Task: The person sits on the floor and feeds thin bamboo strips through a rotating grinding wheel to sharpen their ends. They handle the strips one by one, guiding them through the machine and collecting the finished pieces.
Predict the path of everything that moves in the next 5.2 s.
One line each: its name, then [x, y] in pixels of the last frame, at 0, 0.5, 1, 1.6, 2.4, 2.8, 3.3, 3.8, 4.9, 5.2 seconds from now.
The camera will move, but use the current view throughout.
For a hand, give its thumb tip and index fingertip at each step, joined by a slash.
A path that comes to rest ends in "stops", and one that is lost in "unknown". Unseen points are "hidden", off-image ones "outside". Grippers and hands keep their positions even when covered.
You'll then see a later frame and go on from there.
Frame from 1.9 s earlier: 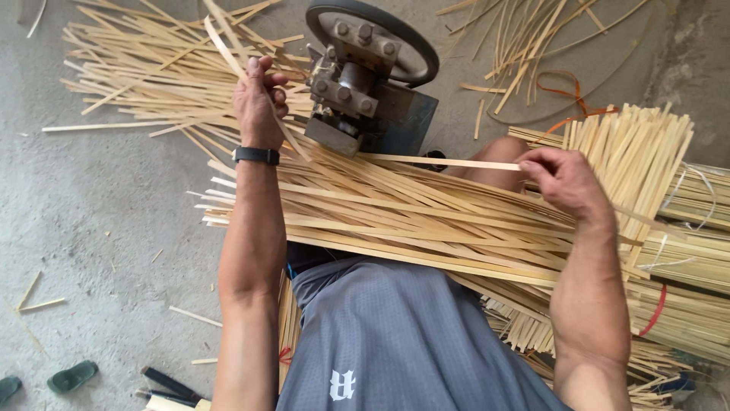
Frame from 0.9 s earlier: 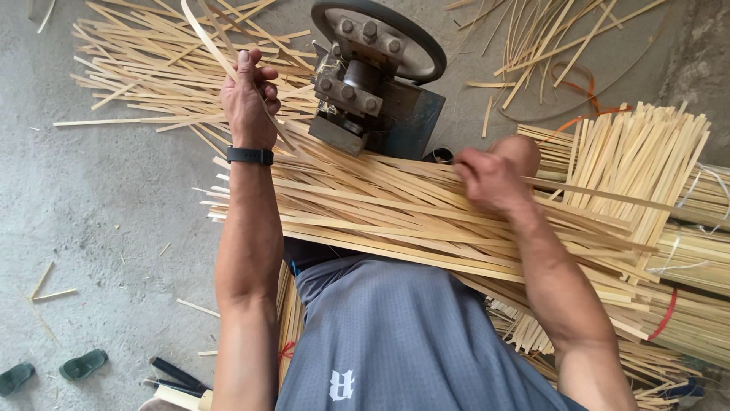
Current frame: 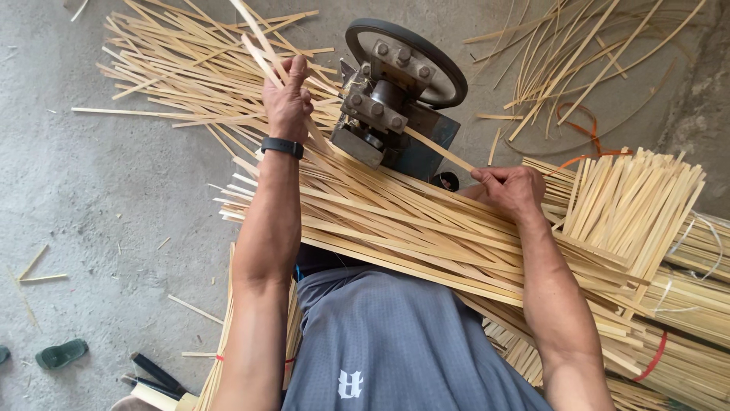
bunch of thin bamboo strips: [277, 74] [285, 74] [265, 69] [266, 71] [286, 67] [250, 58] [266, 72] [280, 72] [269, 74] [279, 70]
thin bamboo strip: [468, 167] [218, 59] hidden hidden hidden hidden hidden hidden hidden hidden
thin bamboo strip: hidden hidden [544, 209] [563, 203] [322, 83] hidden hidden hidden hidden hidden
thin bamboo strip: hidden hidden hidden hidden hidden [523, 200] [537, 205] [429, 146] hidden hidden
thin bamboo strip: hidden hidden hidden hidden hidden hidden hidden hidden [474, 168] [417, 143]
left hand: [295, 58]/[297, 63] [289, 55]/[305, 62] [234, 50]/[276, 56] [276, 52]/[282, 71] [297, 57]/[312, 63] [251, 49]/[272, 52] [282, 57]/[291, 72] [296, 55]/[309, 67] [291, 59]/[294, 74] [304, 60]/[312, 74]
right hand: [474, 172]/[480, 173] [448, 191]/[450, 188] [478, 188]/[477, 186] [567, 202]/[568, 204] [459, 184]/[459, 178] [520, 204]/[523, 198] [503, 185]/[507, 185] [462, 182]/[468, 177] [469, 167]/[471, 167] [460, 169]/[462, 169]

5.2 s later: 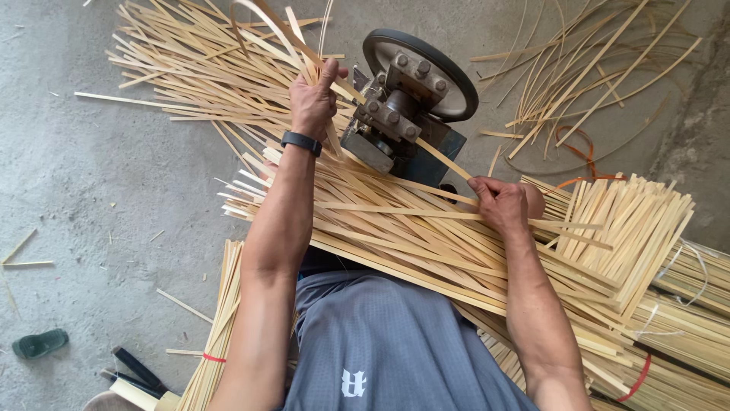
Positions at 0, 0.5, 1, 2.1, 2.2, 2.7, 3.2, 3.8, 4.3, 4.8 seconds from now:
bunch of thin bamboo strips: [308, 69] [286, 56] [274, 59] [288, 63] [287, 63] [292, 69] [298, 70] [307, 58] [273, 54] [293, 70]
thin bamboo strip: hidden [539, 239] [562, 231] hidden hidden hidden hidden hidden hidden hidden
thin bamboo strip: hidden hidden hidden [494, 235] [514, 241] [544, 218] [493, 185] [261, 56] hidden hidden
thin bamboo strip: hidden hidden hidden hidden hidden hidden hidden hidden [492, 223] [492, 187]
left hand: [333, 61]/[338, 75] [297, 40]/[308, 55] [277, 48]/[298, 52] [283, 52]/[309, 60] [282, 53]/[307, 61] [294, 54]/[315, 68] [309, 59]/[314, 72] [315, 52]/[331, 58] [272, 40]/[288, 49] [311, 57]/[313, 70]
right hand: [471, 181]/[473, 181] [533, 244]/[535, 239] [571, 236]/[577, 243] [497, 237]/[499, 234] [514, 242]/[514, 238] [534, 214]/[541, 213] [513, 199]/[518, 194] [447, 225]/[452, 215] [497, 227]/[496, 226] [491, 188]/[496, 185]

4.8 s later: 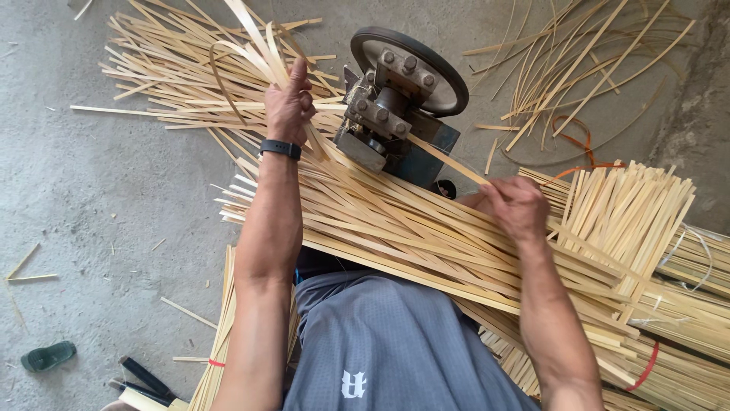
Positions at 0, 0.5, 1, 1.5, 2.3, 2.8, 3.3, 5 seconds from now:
bunch of thin bamboo strips: [281, 75] [298, 65] [272, 60] [255, 65] [297, 69] [290, 65] [247, 66] [230, 50]
thin bamboo strip: [485, 183] [428, 149] [288, 64] hidden hidden hidden hidden hidden
thin bamboo strip: hidden hidden hidden [480, 208] [416, 144] [267, 73] hidden hidden
left hand: [298, 62]/[301, 75] [304, 62]/[326, 68] [280, 54]/[298, 56] [264, 54]/[277, 58] [317, 63]/[323, 72] [303, 52]/[316, 60] [252, 53]/[271, 59] [234, 34]/[255, 41]
right hand: [483, 184]/[489, 180] [493, 179]/[492, 177] [614, 156]/[657, 151] [474, 208]/[474, 206] [460, 174]/[462, 170] [433, 210]/[437, 201] [519, 219]/[518, 217] [659, 166]/[686, 148]

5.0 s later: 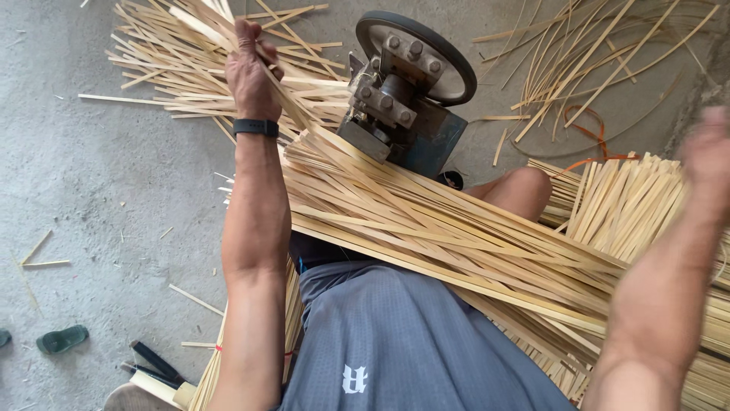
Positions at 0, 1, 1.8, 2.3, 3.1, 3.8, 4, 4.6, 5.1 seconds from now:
bunch of thin bamboo strips: [237, 41] [256, 54] [288, 56] [255, 35] [247, 50] [296, 62] [292, 57] [249, 54] [266, 55]
thin bamboo strip: hidden [547, 199] [425, 136] hidden hidden hidden hidden hidden hidden
thin bamboo strip: hidden hidden hidden hidden [556, 215] [422, 138] [333, 77] hidden hidden
thin bamboo strip: hidden hidden hidden hidden hidden hidden hidden [503, 217] [548, 205]
left hand: [241, 25]/[262, 32] [261, 43]/[271, 38] [308, 45]/[318, 57] [269, 23]/[282, 29] [262, 36]/[273, 46] [315, 52]/[321, 61] [310, 48]/[318, 57] [252, 36]/[270, 42] [280, 46]/[289, 56]
right hand: [677, 160]/[708, 142] [548, 210]/[555, 199] [490, 181]/[493, 176] [470, 194]/[471, 185] [560, 218]/[559, 217] [498, 186]/[499, 186] [479, 192]/[480, 192] [499, 219]/[501, 210] [531, 199]/[542, 194]

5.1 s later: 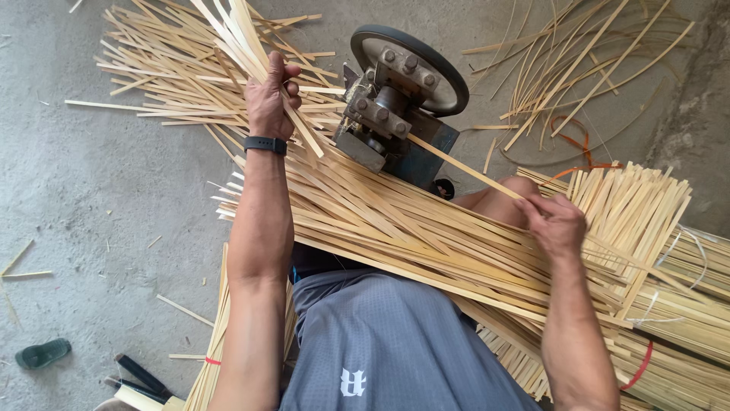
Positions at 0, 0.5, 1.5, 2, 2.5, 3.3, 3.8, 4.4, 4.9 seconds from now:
bunch of thin bamboo strips: [258, 64] [273, 69] [265, 69] [298, 74] [257, 63] [279, 57] [245, 58] [271, 79] [267, 75]
thin bamboo strip: [536, 209] [480, 177] hidden hidden hidden hidden hidden hidden hidden
thin bamboo strip: hidden hidden [542, 218] [494, 184] [474, 175] [291, 52] hidden hidden hidden
thin bamboo strip: hidden hidden hidden hidden hidden hidden [502, 211] [470, 171] hidden
left hand: [272, 55]/[281, 65] [298, 59]/[299, 61] [289, 63]/[291, 69] [324, 78]/[325, 87] [272, 54]/[282, 59] [295, 45]/[305, 52] [246, 37]/[264, 42] [293, 66]/[295, 71] [285, 60]/[290, 75]
right hand: [519, 204]/[530, 199] [491, 184]/[497, 180] [509, 207]/[508, 199] [484, 183]/[487, 182] [465, 174]/[466, 171] [444, 201]/[446, 197] [501, 211]/[504, 212] [479, 178]/[482, 173] [437, 207]/[443, 199]

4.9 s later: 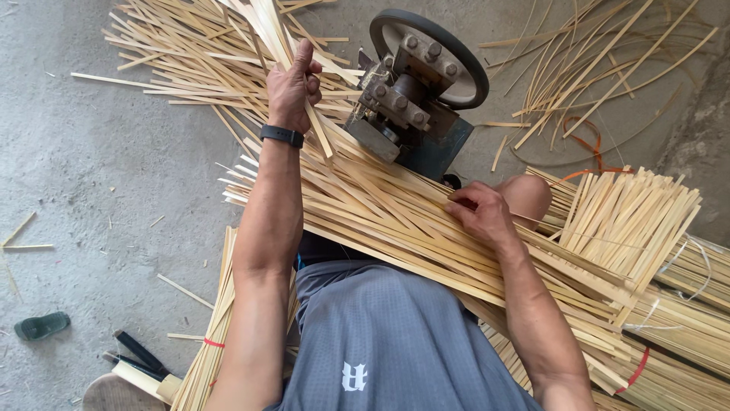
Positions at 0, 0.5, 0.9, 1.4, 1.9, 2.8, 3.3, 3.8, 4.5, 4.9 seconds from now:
bunch of thin bamboo strips: [285, 57] [286, 59] [293, 59] [291, 53] [285, 52] [308, 50] [270, 40] [247, 28] [303, 57] [296, 52]
thin bamboo strip: [456, 200] [546, 213] [482, 171] [344, 82] hidden hidden hidden hidden hidden hidden
thin bamboo strip: hidden hidden hidden hidden [547, 216] [340, 68] hidden hidden hidden hidden
thin bamboo strip: hidden hidden hidden hidden hidden hidden [486, 221] [564, 221] [445, 145] hidden
left hand: [304, 44]/[307, 59] [305, 45]/[308, 61] [320, 49]/[321, 54] [299, 42]/[317, 48] [296, 42]/[312, 49] [333, 43]/[340, 55] [278, 18]/[295, 24] [254, 1]/[266, 4] [332, 47]/[332, 49] [322, 43]/[324, 50]
right hand: [447, 206]/[453, 198] [539, 205]/[539, 208] [477, 169]/[479, 164] [453, 203]/[459, 193] [539, 214]/[543, 214] [464, 198]/[465, 194] [485, 223]/[489, 222] [565, 219]/[571, 220] [488, 178]/[495, 190] [456, 198]/[458, 193]

